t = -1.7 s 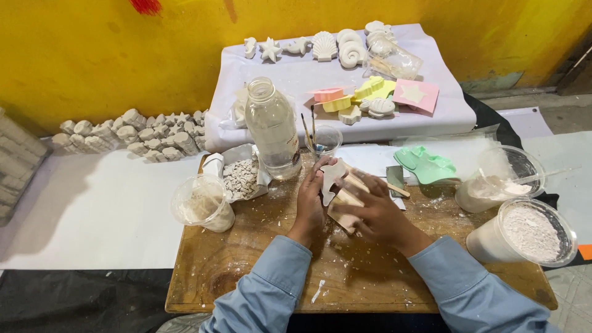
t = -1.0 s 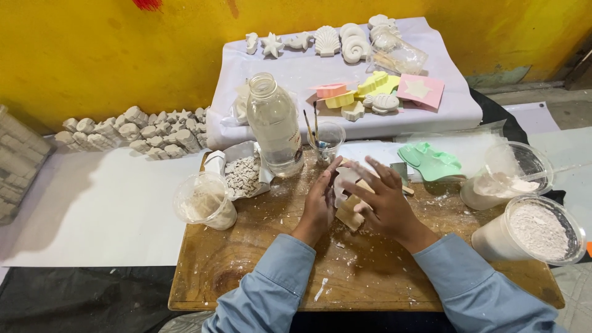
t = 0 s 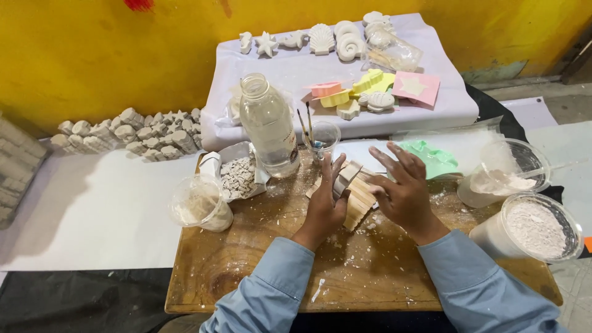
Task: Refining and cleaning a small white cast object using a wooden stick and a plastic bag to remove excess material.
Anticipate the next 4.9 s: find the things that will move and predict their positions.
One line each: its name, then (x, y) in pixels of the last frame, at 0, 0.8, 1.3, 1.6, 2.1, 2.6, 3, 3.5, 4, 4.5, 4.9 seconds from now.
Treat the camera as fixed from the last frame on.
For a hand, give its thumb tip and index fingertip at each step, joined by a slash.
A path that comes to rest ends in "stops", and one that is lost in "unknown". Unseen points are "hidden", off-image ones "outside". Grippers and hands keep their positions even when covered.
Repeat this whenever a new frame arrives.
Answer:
white plaster dolphin cast: (345, 179) (347, 177) (343, 183) (336, 188) (337, 191) (334, 185) (336, 190) (364, 171) (337, 178) (340, 181) (349, 186)
left hand: (346, 196)/(324, 154) (347, 194)/(326, 157) (336, 179)/(345, 165) (328, 181)/(340, 171) (332, 181)/(350, 176) (325, 178)/(345, 176) (330, 179)/(347, 177) (341, 180)/(351, 181) (326, 173)/(339, 171) (328, 173)/(342, 166) (337, 181)/(345, 178)
right hand: (366, 195)/(366, 181) (377, 190)/(363, 154) (389, 191)/(370, 148) (361, 209)/(342, 175) (364, 207)/(347, 169) (344, 214)/(330, 185) (346, 217)/(330, 195) (374, 181)/(377, 164) (388, 191)/(369, 159) (377, 209)/(350, 182) (387, 194)/(347, 188)

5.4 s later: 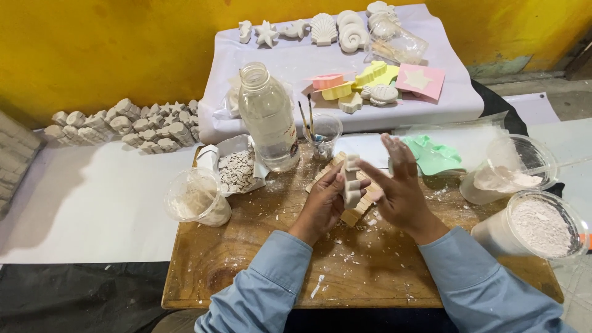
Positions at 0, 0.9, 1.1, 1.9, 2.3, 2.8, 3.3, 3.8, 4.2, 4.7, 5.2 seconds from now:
white plaster dolphin cast: (352, 180) (345, 177) (350, 181) (352, 181) (364, 181) (361, 183) (359, 179) (361, 185) (364, 189) (359, 175) (361, 189)
left hand: (341, 170)/(351, 158) (335, 171)/(338, 154) (342, 173)/(346, 157) (347, 178)/(345, 161) (364, 192)/(356, 174) (362, 195)/(340, 161) (358, 191)/(332, 158) (364, 195)/(336, 159) (366, 199)/(336, 159) (361, 191)/(334, 157) (344, 177)/(347, 163)
right hand: (372, 197)/(355, 162) (366, 183)/(361, 151) (360, 195)/(351, 158) (370, 179)/(364, 144) (375, 173)/(380, 139) (408, 181)/(366, 176) (412, 175)/(377, 145) (389, 185)/(359, 172) (392, 189)/(360, 172) (373, 179)/(372, 155) (402, 182)/(351, 185)

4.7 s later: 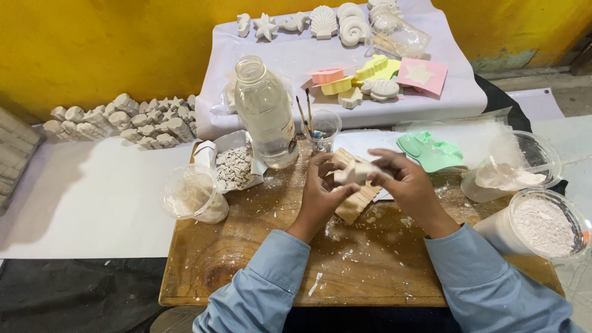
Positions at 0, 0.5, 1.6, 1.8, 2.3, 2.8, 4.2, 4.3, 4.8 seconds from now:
white plaster dolphin cast: (357, 173) (359, 187) (344, 179) (345, 180) (345, 193) (342, 190) (351, 199) (351, 199) (345, 176)
left hand: (359, 189)/(332, 154) (343, 175)/(346, 161) (331, 169)/(331, 156) (330, 170)/(333, 158) (336, 177)/(345, 173) (333, 173)/(341, 169) (356, 188)/(342, 160) (355, 186)/(346, 162) (350, 177)/(340, 158)
right hand: (372, 177)/(371, 152) (401, 181)/(349, 184) (379, 202)/(355, 162) (378, 185)/(359, 147) (378, 205)/(348, 178) (386, 195)/(363, 168) (361, 195)/(355, 180) (363, 188)/(359, 178) (368, 200)/(350, 169)

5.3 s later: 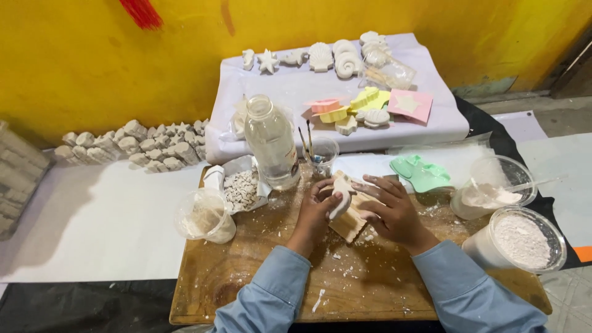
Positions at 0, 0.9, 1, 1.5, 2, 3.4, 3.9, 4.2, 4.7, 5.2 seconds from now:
white plaster dolphin cast: (340, 198) (347, 212) (349, 211) (349, 209) (349, 209) (349, 209) (349, 209) (349, 209) (353, 207) (358, 206)
green silicone mold: (420, 172) (420, 172) (420, 172) (396, 160) (352, 68) (355, 94) stops
clear plastic bag: hidden hidden hidden hidden hidden (405, 146) (377, 195) (337, 248) (330, 251) (338, 253)
left hand: (341, 193)/(334, 181) (336, 192)/(340, 196) (320, 187)/(339, 197) (307, 183)/(326, 191) (311, 183)/(328, 192) (322, 186)/(327, 180) (334, 209)/(320, 175) (332, 226)/(318, 193) (336, 207)/(336, 192) (334, 207)/(331, 181)
right hand: (360, 221)/(357, 208) (354, 199)/(352, 198) (357, 197)/(357, 196) (414, 166)/(415, 162) (360, 73)/(368, 64) (405, 128)/(404, 126) (375, 177)/(364, 182) (381, 226)/(357, 176) (349, 199)/(342, 199) (349, 206)/(346, 206)

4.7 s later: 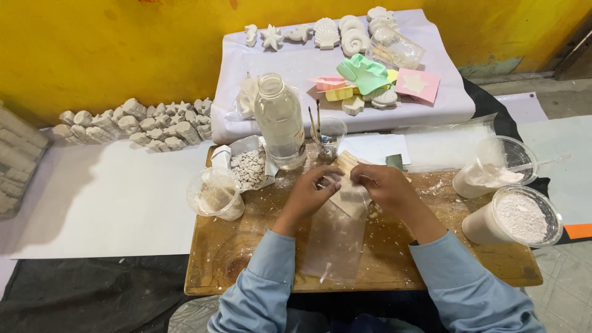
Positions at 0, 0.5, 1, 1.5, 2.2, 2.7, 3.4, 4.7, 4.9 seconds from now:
white plaster dolphin cast: (360, 187) (364, 185) (368, 184) (396, 151) (370, 169) (364, 173) (360, 182) (351, 192) (349, 194)
clear plastic bag: (337, 228) (344, 230) (337, 232) (338, 248) (346, 243) (337, 232) (337, 234) stops
left hand: (343, 186)/(343, 172) (340, 186)/(338, 161) (331, 194)/(333, 187) (338, 206)/(344, 200) (355, 201)/(353, 196) (348, 182)/(342, 172) (349, 180)/(344, 178) (343, 177)/(341, 180) (342, 179)/(342, 181)
right hand: (356, 179)/(349, 179) (356, 186)/(352, 186) (372, 193)/(360, 179) (389, 165)/(397, 143) (365, 183)/(378, 153) (359, 183)/(369, 152) (356, 179)/(353, 165) (353, 189)/(349, 173) (350, 189)/(344, 175)

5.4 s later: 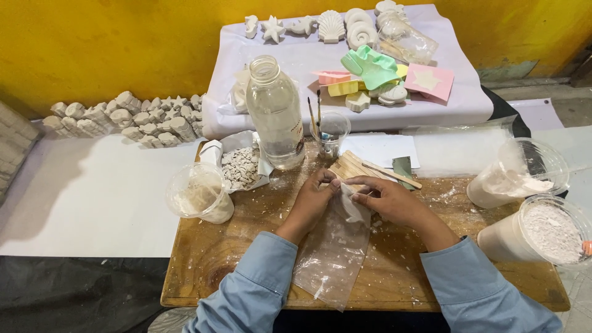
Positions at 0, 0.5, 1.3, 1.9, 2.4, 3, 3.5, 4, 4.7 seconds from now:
white plaster dolphin cast: (352, 203) (355, 213) (355, 216) (354, 219) (355, 221) (352, 220) (353, 219) (360, 219) (361, 221)
clear plastic bag: (334, 252) (340, 257) (342, 258) (334, 255) (333, 255) (333, 253) (337, 252) (358, 246) (357, 244)
left hand: (344, 186)/(342, 189) (350, 190)/(348, 190) (345, 186)/(344, 186) (348, 189)/(345, 187) (347, 194)/(341, 193) (349, 190)/(343, 189) (346, 188)/(343, 183) (345, 197)/(339, 168) (349, 195)/(346, 188)
right hand: (354, 197)/(346, 184) (358, 197)/(354, 196) (350, 205)/(345, 202) (354, 202)/(347, 195) (358, 202)/(350, 193) (354, 201)/(346, 196) (360, 202)/(355, 194) (365, 190)/(359, 182) (345, 212)/(348, 173)

